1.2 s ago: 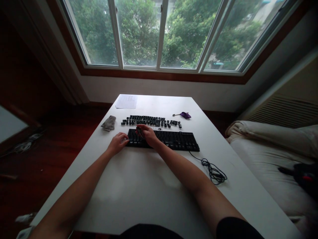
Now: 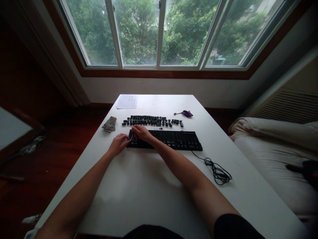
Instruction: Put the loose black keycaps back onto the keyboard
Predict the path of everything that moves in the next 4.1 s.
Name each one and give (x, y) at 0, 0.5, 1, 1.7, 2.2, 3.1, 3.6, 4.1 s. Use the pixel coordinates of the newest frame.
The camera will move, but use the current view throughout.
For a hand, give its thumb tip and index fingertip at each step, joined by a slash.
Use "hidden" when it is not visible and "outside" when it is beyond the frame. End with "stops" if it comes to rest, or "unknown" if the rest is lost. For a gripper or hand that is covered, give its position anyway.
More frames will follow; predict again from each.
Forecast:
black-handled wire keycap puller: (134, 131) (134, 132) (132, 135) (137, 134) (136, 135) (140, 131) stops
wide black keycap: hidden hidden hidden (132, 139) (129, 139) (124, 126) stops
left hand: (130, 141)/(130, 140) (130, 141)/(130, 140) (129, 141)/(130, 139) (131, 140)/(131, 140) (130, 139)/(129, 139) (122, 128)/(121, 127) stops
right hand: (132, 128)/(133, 132) (134, 128)/(134, 134) (127, 140)/(129, 138) (136, 130)/(134, 132) (136, 132)/(135, 132) (139, 130)/(139, 131) (138, 130)/(138, 132) (137, 131)/(136, 129)

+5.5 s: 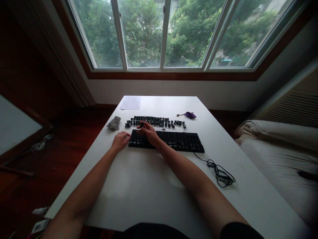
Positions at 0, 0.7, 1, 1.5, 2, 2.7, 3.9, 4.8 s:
black-handled wire keycap puller: (141, 125) (144, 128) (143, 128) (142, 127) (140, 129) (135, 133) (138, 134) (141, 131)
left hand: (130, 137)/(130, 137) (131, 137)/(131, 136) (131, 137)/(131, 136) (131, 137)/(131, 136) (133, 138)/(134, 136) (135, 140)/(136, 138) (136, 142)/(136, 140) (135, 143)/(136, 141)
right hand: (142, 128)/(142, 123) (144, 126)/(143, 125) (143, 126)/(143, 127) (141, 129)/(140, 125) (139, 129)/(139, 131) (135, 137)/(137, 138) (135, 137)/(135, 137) (138, 135)/(138, 135)

